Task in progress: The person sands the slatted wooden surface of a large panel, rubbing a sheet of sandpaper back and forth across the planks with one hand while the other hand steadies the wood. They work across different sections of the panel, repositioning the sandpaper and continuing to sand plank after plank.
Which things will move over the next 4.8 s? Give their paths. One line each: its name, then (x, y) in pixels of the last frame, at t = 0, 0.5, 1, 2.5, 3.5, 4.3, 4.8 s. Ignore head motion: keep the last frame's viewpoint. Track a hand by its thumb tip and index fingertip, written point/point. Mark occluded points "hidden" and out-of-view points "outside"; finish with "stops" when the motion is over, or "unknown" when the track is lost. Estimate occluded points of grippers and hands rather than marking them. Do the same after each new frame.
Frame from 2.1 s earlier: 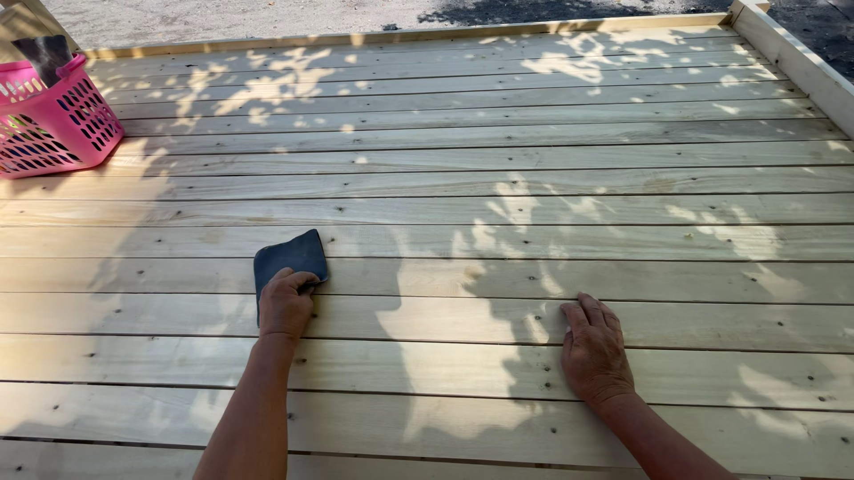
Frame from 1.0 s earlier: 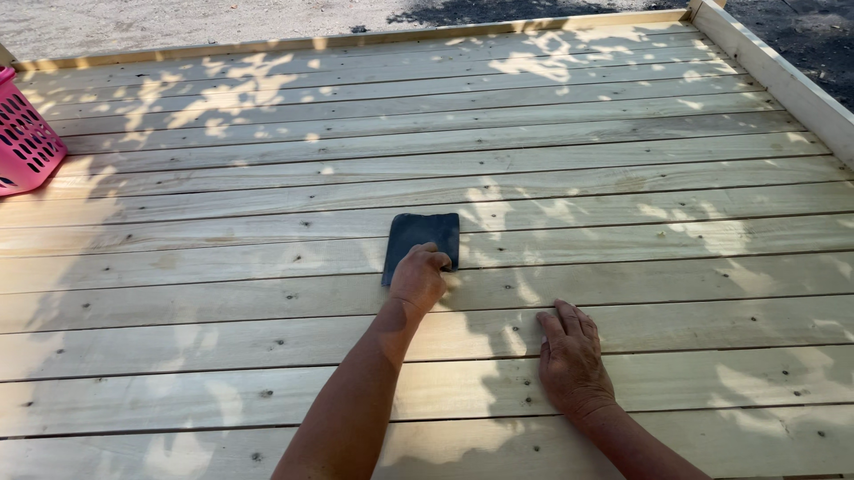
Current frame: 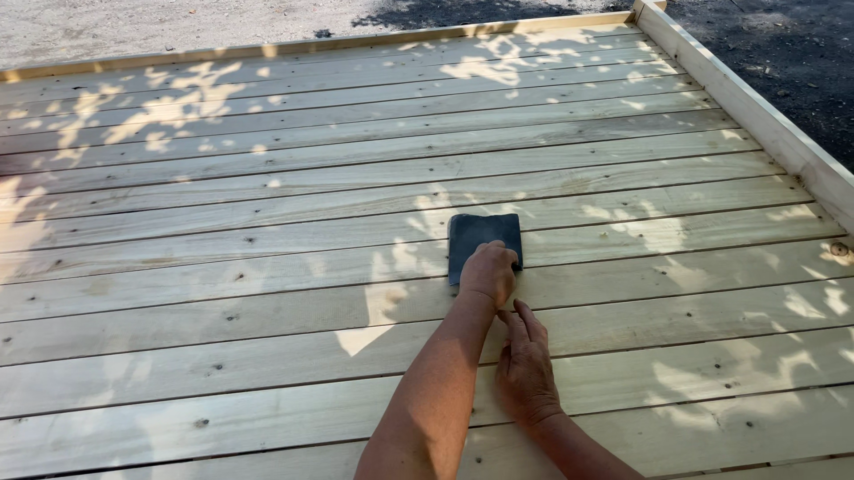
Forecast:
dark gray sandpaper sheet: (483, 245) (429, 249) (440, 248) (566, 232) (663, 230) (623, 232) (602, 233)
left hand: (505, 269)/(514, 262) (449, 271)/(456, 269) (454, 270)/(466, 261) (576, 257)/(584, 253) (683, 252)/(692, 249) (637, 256)/(648, 252) (615, 259)/(625, 252)
right hand: (511, 342)/(504, 309) (502, 329)/(507, 294) (708, 291)/(701, 273) (797, 266)/(779, 259) (776, 275)/(767, 261) (745, 272)/(739, 249) (747, 270)/(738, 247)

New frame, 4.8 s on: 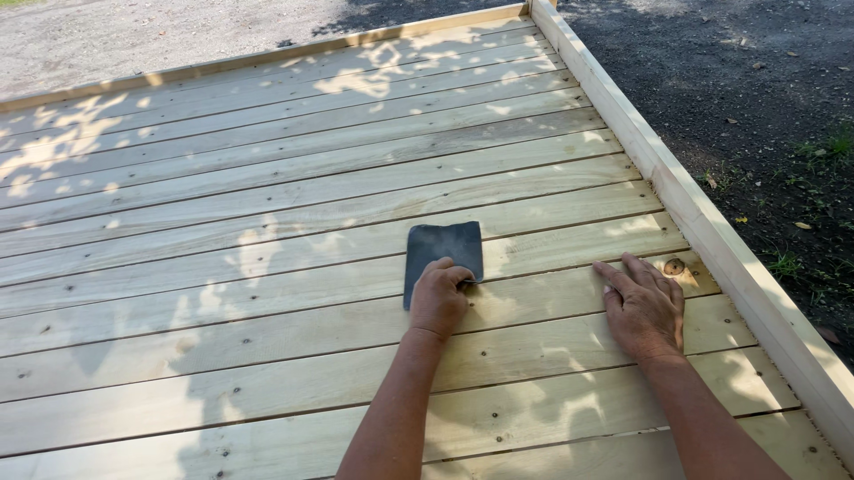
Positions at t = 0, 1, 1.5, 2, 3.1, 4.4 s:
dark gray sandpaper sheet: (443, 259) (390, 231) (500, 214) (432, 224) (590, 202) (503, 218)
left hand: (458, 286)/(469, 277) (397, 257)/(412, 248) (523, 238)/(531, 233) (445, 247)/(456, 241) (619, 220)/(627, 221) (520, 243)/(531, 238)

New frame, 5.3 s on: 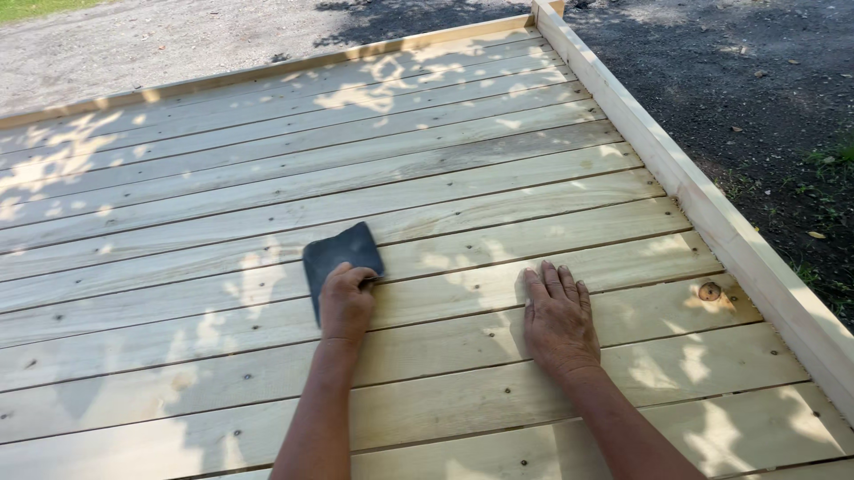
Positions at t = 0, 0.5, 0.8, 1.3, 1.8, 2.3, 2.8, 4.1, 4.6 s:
dark gray sandpaper sheet: (342, 267) (297, 267) (352, 228) (273, 237) (299, 233) (392, 213) (399, 214) (420, 212) (501, 197)
left hand: (369, 281)/(373, 273) (323, 281)/(324, 274) (368, 249)/(381, 240) (291, 261)/(307, 251) (311, 255)/(322, 246) (398, 241)/(417, 234) (409, 240)/(423, 234) (432, 237)/(445, 227) (520, 217)/(529, 213)
right hand: (530, 299)/(533, 269) (529, 290)/(528, 261) (532, 290)/(531, 261) (532, 292)/(531, 262) (532, 290)/(531, 262) (534, 288)/(531, 264) (531, 292)/(529, 266) (642, 271)/(628, 248) (641, 272)/(627, 252)

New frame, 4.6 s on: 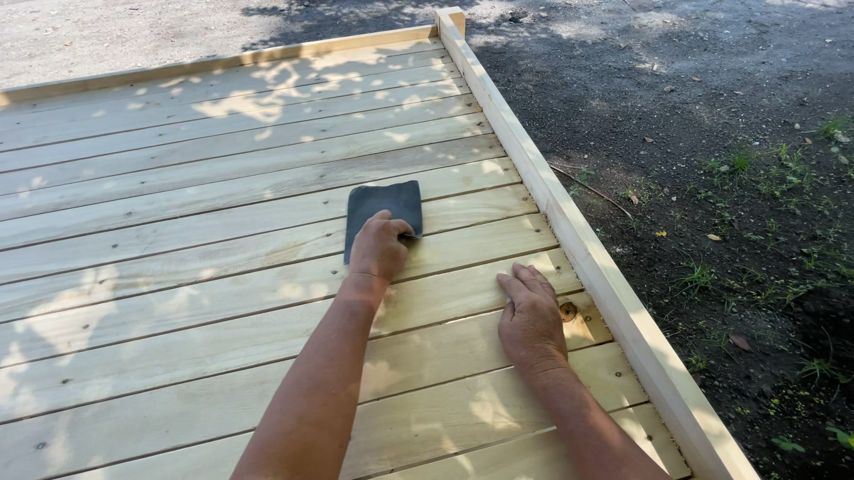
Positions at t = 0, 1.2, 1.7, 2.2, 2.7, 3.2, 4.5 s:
dark gray sandpaper sheet: (383, 217) (460, 207) (498, 199) (401, 217) (438, 209) (498, 199) (134, 287)
left hand: (403, 238)/(413, 233) (481, 224)/(491, 223) (525, 215)/(531, 218) (415, 242)/(430, 238) (454, 231)/(468, 229) (530, 213)/(536, 212) (164, 298)/(172, 282)
right hand: (514, 295)/(502, 275) (540, 296)/(536, 268) (537, 297)/(526, 274) (529, 297)/(517, 280) (529, 298)/(517, 282) (535, 292)/(534, 266) (540, 290)/(530, 278)

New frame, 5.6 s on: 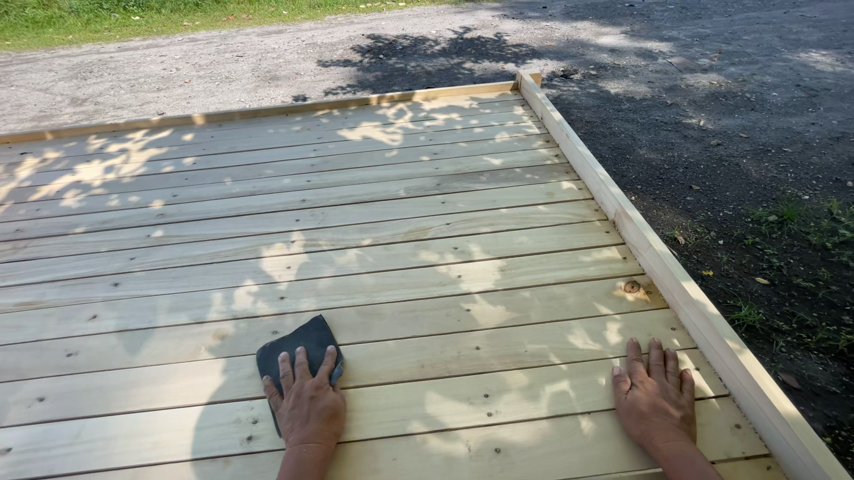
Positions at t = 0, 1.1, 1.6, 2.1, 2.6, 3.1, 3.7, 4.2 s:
dark gray sandpaper sheet: (299, 363) (320, 416) (421, 423) (318, 388) (292, 414) (368, 469) outside (432, 468)
left hand: (339, 379)/(335, 344) (345, 444)/(355, 400) (445, 461)/(447, 415) (364, 404)/(351, 365) (343, 410)/(327, 377) outside/(407, 452) outside outside/(468, 460)
right hand: (615, 369)/(635, 336) (569, 418)/(596, 379) (583, 424)/(613, 386) (577, 421)/(611, 384) (581, 419)/(603, 382) (576, 418)/(589, 377) (572, 414)/(585, 373) (515, 431)/(527, 387)

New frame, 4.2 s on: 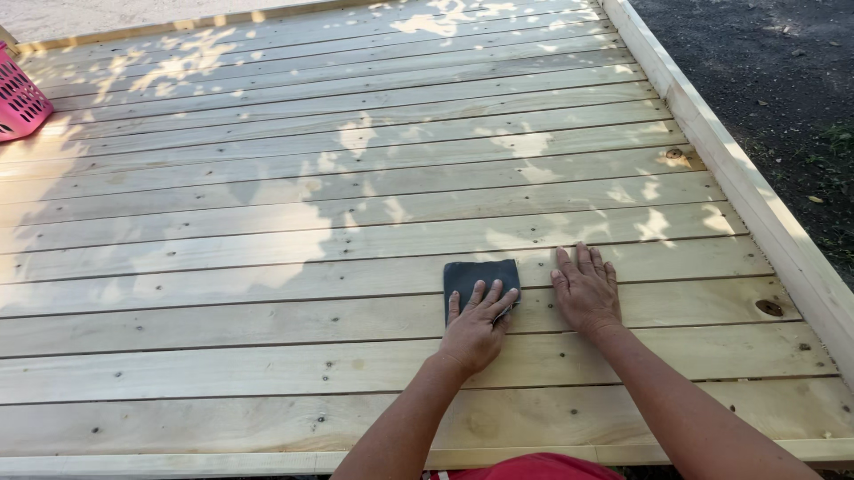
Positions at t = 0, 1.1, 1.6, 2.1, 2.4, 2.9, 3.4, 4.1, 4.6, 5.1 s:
dark gray sandpaper sheet: (480, 291) (578, 280) (715, 277) (710, 275) (573, 282) (631, 267) (673, 262) (583, 286) (582, 270) (624, 244)
left hand: (507, 315)/(510, 288) (453, 281)/(431, 249) (464, 273)/(452, 242) stops
right hand: (551, 266)/(563, 236) (548, 313)/(559, 270) (661, 287)/(683, 254) (676, 292)/(679, 257) (560, 319)/(556, 283) (603, 299)/(607, 264) (632, 287)/(644, 250) (574, 315)/(570, 286) (562, 295)/(562, 267) (590, 261)/(596, 235)

